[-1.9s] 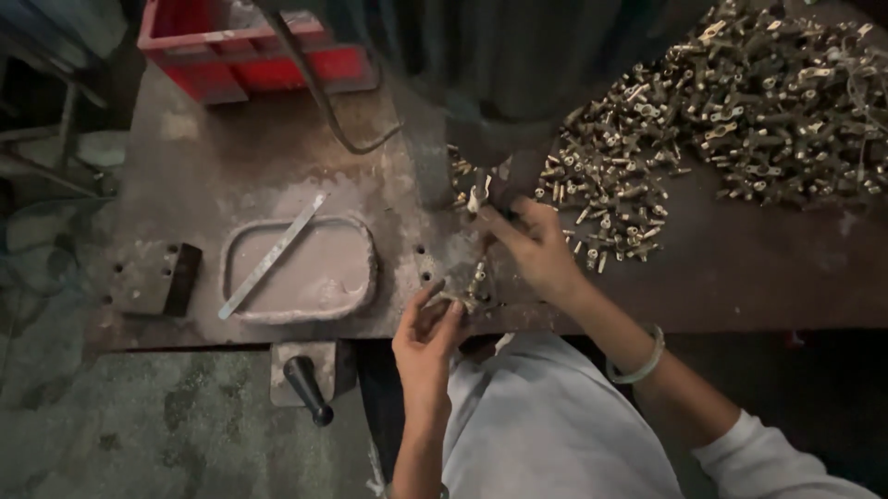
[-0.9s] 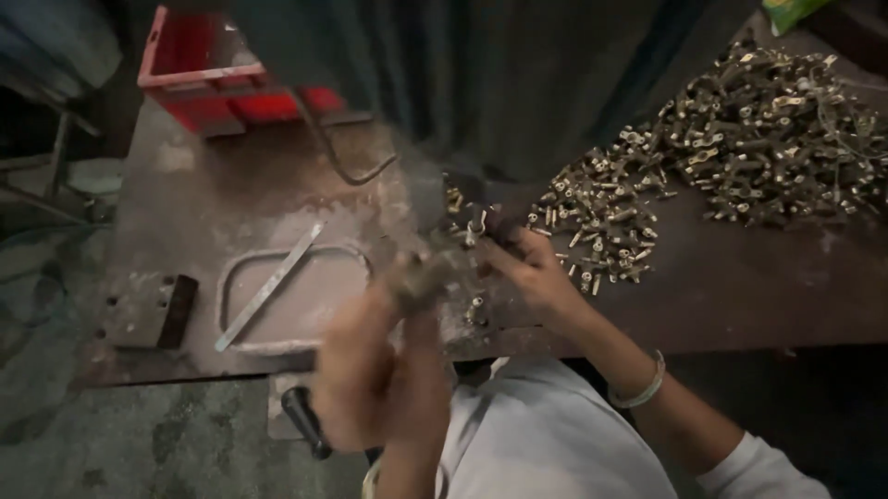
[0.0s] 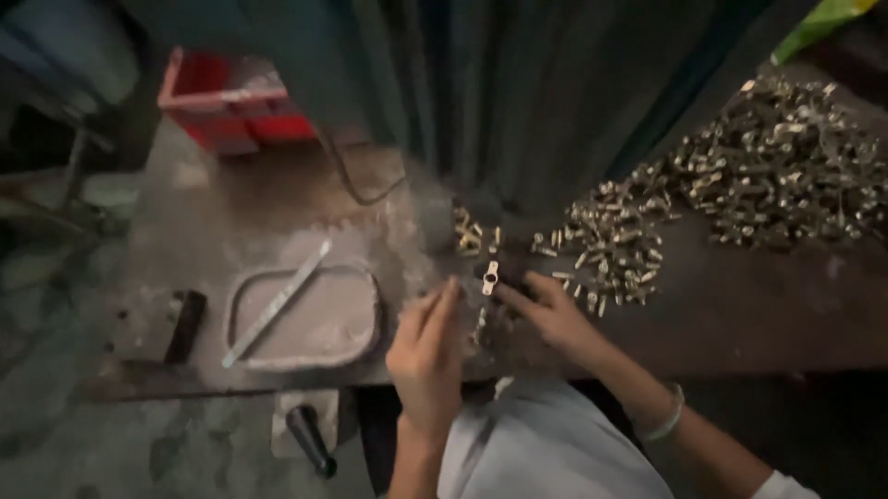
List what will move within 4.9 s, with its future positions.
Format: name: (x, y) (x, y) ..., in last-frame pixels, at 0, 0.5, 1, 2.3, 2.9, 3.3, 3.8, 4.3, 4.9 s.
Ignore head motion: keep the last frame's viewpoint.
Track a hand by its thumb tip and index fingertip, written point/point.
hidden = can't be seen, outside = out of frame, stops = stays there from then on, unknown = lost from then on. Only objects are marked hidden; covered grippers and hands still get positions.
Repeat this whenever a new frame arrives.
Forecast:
dark holder tool with brass tip: (501, 280) (502, 264) (500, 336) (493, 252) (498, 248) (487, 251) (492, 248) (493, 243) (494, 241)
small brass fitting: hidden hidden hidden hidden hidden hidden (548, 377) (516, 352) (475, 320)
left hand: (455, 302)/(458, 270) (472, 292)/(465, 263) (469, 340)/(465, 323) (465, 264)/(450, 237) (585, 250)/(569, 235) (566, 270)/(568, 259) (531, 380)/(531, 367) (474, 353)/(470, 313) (518, 366)/(526, 343)
right hand: (501, 293)/(493, 285) (498, 275)/(487, 267) (502, 366)/(497, 348) (492, 268)/(485, 266) (490, 270)/(483, 265) (483, 274)/(478, 266) (500, 263)/(489, 265) (499, 262)/(484, 259) (494, 264)/(488, 258)

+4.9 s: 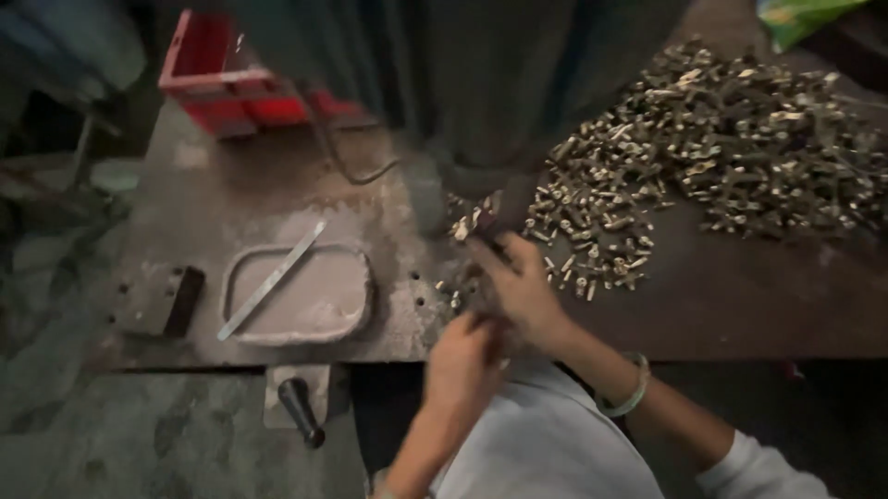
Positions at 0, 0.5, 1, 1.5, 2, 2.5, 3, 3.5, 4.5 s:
small brass pin: hidden hidden (372, 320) (435, 329) (434, 324) (433, 320) (431, 317) hidden hidden
left hand: (496, 349)/(504, 326) (334, 326)/(335, 311) (364, 334)/(363, 325) (435, 350)/(428, 341) (437, 337)/(428, 322) (441, 301)/(440, 280) (439, 326)/(431, 306) (437, 334)/(421, 309) (417, 270)/(392, 234)

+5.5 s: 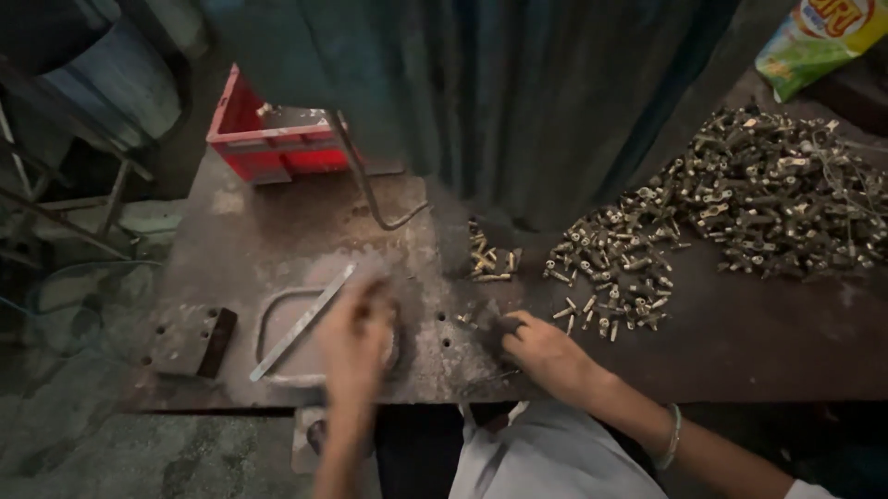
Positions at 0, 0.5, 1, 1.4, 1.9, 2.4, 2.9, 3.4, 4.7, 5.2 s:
dark holder tool with brass tip: (497, 324) (513, 273) (501, 272) stops
small brass fitting: hidden hidden hidden (556, 361) (521, 351) (484, 341) stops
small brass pin: hidden hidden hidden hidden hidden hidden hidden (399, 348) hidden (461, 344)
left hand: (388, 299)/(385, 279) (496, 284)/(487, 258) (571, 280)/(574, 269) (551, 366)/(548, 348) (498, 377)/(507, 342) (566, 345)/(566, 344) (363, 357)/(364, 345) (386, 366)/(385, 356) (472, 333)/(465, 313) (472, 354)/(460, 338)
right hand: (510, 360)/(510, 351) (507, 291)/(498, 280) (497, 296)/(492, 295) (512, 284)/(502, 281) (509, 288)/(493, 283) (501, 287)/(490, 275) (503, 292)/(496, 290) (505, 293)/(497, 289) (503, 289)/(496, 287) (500, 287)/(494, 285)

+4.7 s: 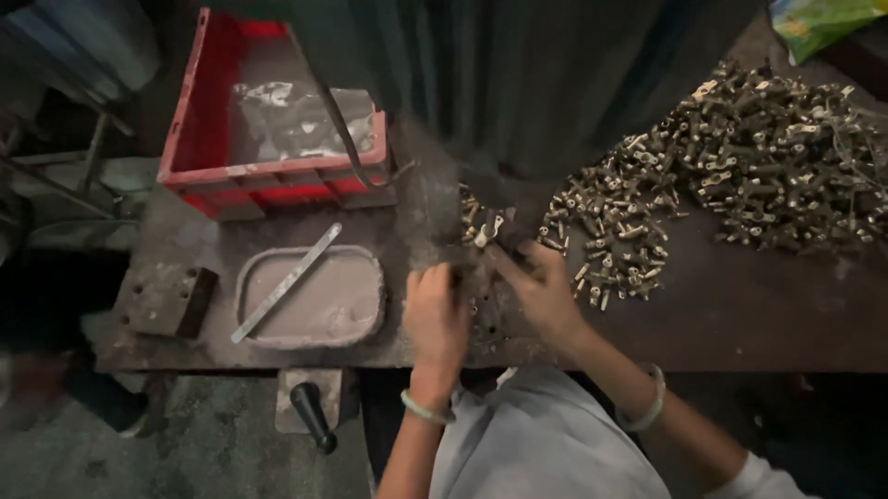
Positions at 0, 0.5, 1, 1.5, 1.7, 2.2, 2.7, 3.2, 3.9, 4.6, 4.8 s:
dark holder tool with brass tip: (497, 233) (495, 231) (495, 238) (495, 239) (500, 250) (505, 235) (491, 295) (483, 294) (498, 245) (504, 229) (497, 228)
left hand: (460, 297)/(453, 277) (459, 319)/(448, 303) (456, 328)/(441, 303) (440, 284)/(408, 245) (476, 284)/(476, 250) (434, 266)/(388, 228) (463, 313)/(458, 291) (432, 314)/(425, 290) (474, 286)/(471, 269) (555, 300)/(558, 285) (556, 357)/(559, 346)
right hand: (493, 253)/(485, 251) (489, 251)/(484, 248) (489, 253)/(482, 252) (492, 254)/(483, 249) (502, 269)/(493, 260) (503, 256)/(492, 245) (492, 320)/(487, 306) (496, 327)/(489, 311) (495, 249)/(487, 245) (483, 248)/(487, 228) (476, 270)/(478, 252)

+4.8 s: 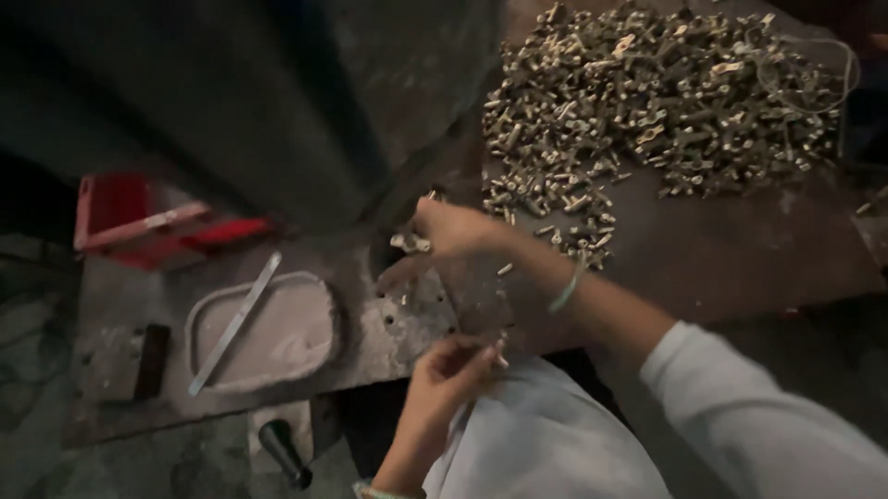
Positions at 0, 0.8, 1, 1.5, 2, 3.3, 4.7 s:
dark holder tool with brass tip: (408, 243) (394, 243) (386, 248) (400, 235) (391, 236) (384, 245) (387, 250)
small brass fitting: (501, 352) (426, 326) (410, 320) stops
left hand: (492, 359)/(496, 346) (447, 327)/(447, 300) (554, 337)/(562, 326) (501, 371)/(505, 357) (465, 399)/(466, 385) (274, 365)/(269, 356) (383, 351)/(368, 344)
right hand: (391, 291)/(396, 269) (373, 287)/(403, 278) (346, 278)/(370, 284) (363, 227)/(379, 240) (357, 237)/(378, 251) (350, 244)/(362, 250) (352, 260)/(364, 265)

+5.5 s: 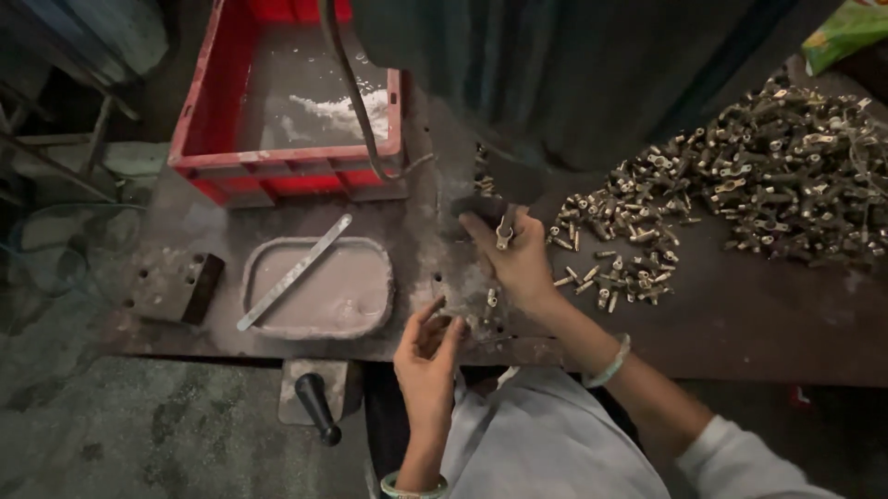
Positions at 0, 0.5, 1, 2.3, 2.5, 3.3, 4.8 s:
dark holder tool with brass tip: (499, 225) (500, 259) (492, 302) (497, 222) (495, 226) (498, 217) (499, 227)
small brass fitting: hidden hidden hidden hidden hidden (522, 334) (489, 308)
left hand: (461, 325)/(442, 301) (470, 280)/(470, 249) (430, 347)/(432, 326) (587, 306)/(588, 280) (618, 263)/(616, 258) (534, 342)/(538, 328) (533, 357)/(541, 332)
right hand: (467, 222)/(479, 242) (482, 269)/(480, 246) (518, 356)/(498, 320) (471, 215)/(486, 251) (466, 219)/(486, 260) (467, 245)/(472, 246) (461, 230)/(468, 237)

